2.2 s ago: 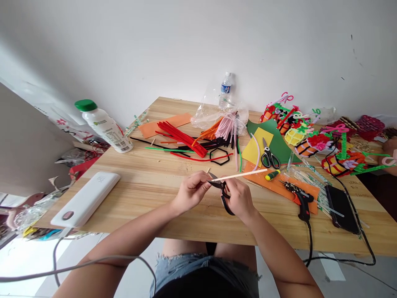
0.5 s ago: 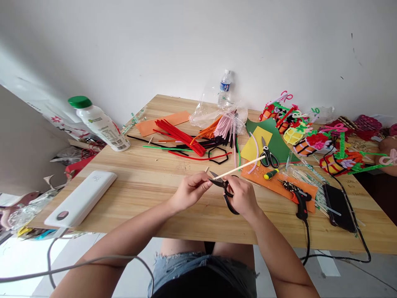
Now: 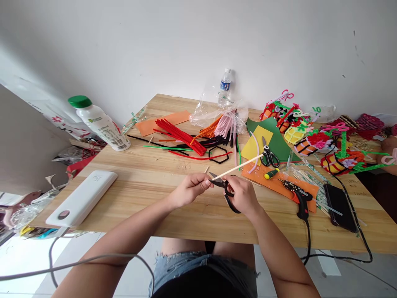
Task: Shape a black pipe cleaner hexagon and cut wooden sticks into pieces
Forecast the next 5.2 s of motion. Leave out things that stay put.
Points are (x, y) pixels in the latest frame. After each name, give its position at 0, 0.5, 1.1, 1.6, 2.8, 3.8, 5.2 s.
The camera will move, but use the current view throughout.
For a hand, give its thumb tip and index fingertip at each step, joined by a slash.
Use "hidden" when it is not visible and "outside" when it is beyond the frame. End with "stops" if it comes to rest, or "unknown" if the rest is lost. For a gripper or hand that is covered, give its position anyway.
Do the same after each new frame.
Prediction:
long wooden stick: (231, 171) (227, 168) (217, 162) (210, 156) (224, 176) stops
black scissors: (226, 189) (228, 193) (240, 179) (250, 185) stops
short wooden stick piece: (207, 170) (207, 170) hidden hidden (229, 176) (226, 178) (224, 180)
left hand: (213, 182)/(212, 189) (214, 183)/(214, 183) (207, 177)/(214, 176) (207, 172)/(212, 169) (220, 187)/(220, 187) (220, 187)/(219, 190) (220, 188)/(221, 191)
right hand: (228, 188)/(222, 183) (228, 192)/(222, 188) (241, 183)/(244, 176) (218, 179)/(213, 176) (235, 169)/(234, 168) (229, 172)/(230, 170) (225, 174)/(225, 176)

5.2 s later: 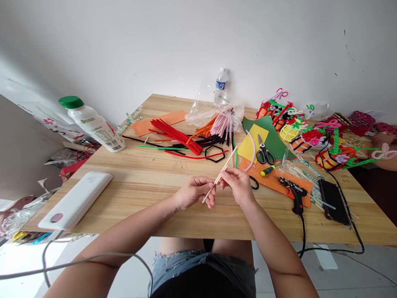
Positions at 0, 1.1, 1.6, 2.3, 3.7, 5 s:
long wooden stick: (220, 175) (215, 179) (209, 185) (207, 186) (200, 178) (203, 176)
black scissors: (246, 181) (246, 181) (246, 181) (246, 181) (236, 180) (215, 184)
short wooden stick piece: (219, 178) (214, 185) (209, 192) (206, 193) (185, 165) (185, 165)
left hand: (216, 185)/(217, 189) (211, 178)/(214, 178) (211, 179)/(211, 179) (211, 178)/(210, 179) (207, 171)/(204, 173) (206, 176)/(206, 175)
right hand: (221, 172)/(221, 174) (213, 180)/(213, 184) (207, 186)/(208, 189) (206, 186)/(206, 189) (242, 188)/(239, 178) (211, 191)/(213, 175)

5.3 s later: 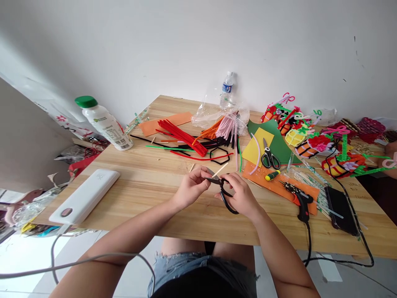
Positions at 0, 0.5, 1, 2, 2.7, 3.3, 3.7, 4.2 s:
long wooden stick: (210, 179) (210, 179) (210, 178) (211, 179) (211, 180) (205, 182) (193, 168) (188, 164)
black scissors: (223, 187) (223, 188) (223, 188) (225, 190) (227, 191) (238, 179) (238, 180) (247, 182)
left hand: (215, 180)/(212, 181) (214, 180)/(213, 181) (212, 180)/(210, 183) (212, 180)/(212, 184) (213, 183)/(216, 188) (211, 177)/(213, 181) (198, 160)/(201, 159) (191, 156)/(194, 154)
right hand: (216, 194)/(218, 177) (217, 192)/(217, 180) (218, 189)/(217, 180) (221, 191)/(219, 184) (224, 192)/(220, 185) (233, 186)/(232, 175) (238, 178)/(235, 175) (196, 171)/(194, 175)

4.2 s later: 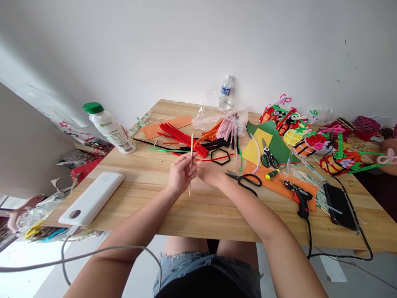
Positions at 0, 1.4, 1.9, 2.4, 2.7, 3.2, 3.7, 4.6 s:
long wooden stick: (191, 165) (210, 181) (210, 181) (209, 180) (209, 179) (207, 177) (206, 178) (209, 173)
short wooden stick piece: hidden (222, 163) (222, 163) (222, 163) (223, 163) (219, 176) stops
left hand: (194, 156)/(197, 154) (215, 176)/(218, 174) (216, 176)/(218, 174) (216, 176)/(218, 175) (214, 174)/(216, 173) (213, 171)/(215, 173) stops
right hand: (198, 172)/(196, 176) (220, 165)/(220, 165) (220, 165)/(220, 166) (220, 165)/(219, 166) (221, 163)/(222, 166) (220, 173)/(221, 177) (224, 169)/(223, 172) unknown

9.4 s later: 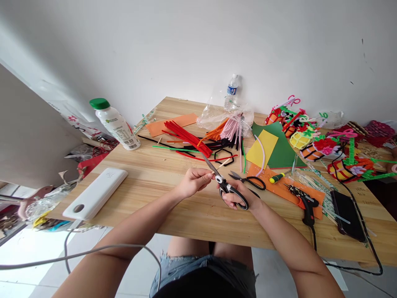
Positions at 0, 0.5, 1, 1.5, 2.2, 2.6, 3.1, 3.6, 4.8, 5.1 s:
right hand: (223, 197)/(217, 190) (223, 193)/(219, 180) (222, 194)/(223, 175) (223, 193)/(222, 177) (229, 189)/(223, 176) (231, 187)/(225, 176) (232, 188)/(226, 177) (234, 189)/(227, 178) stops

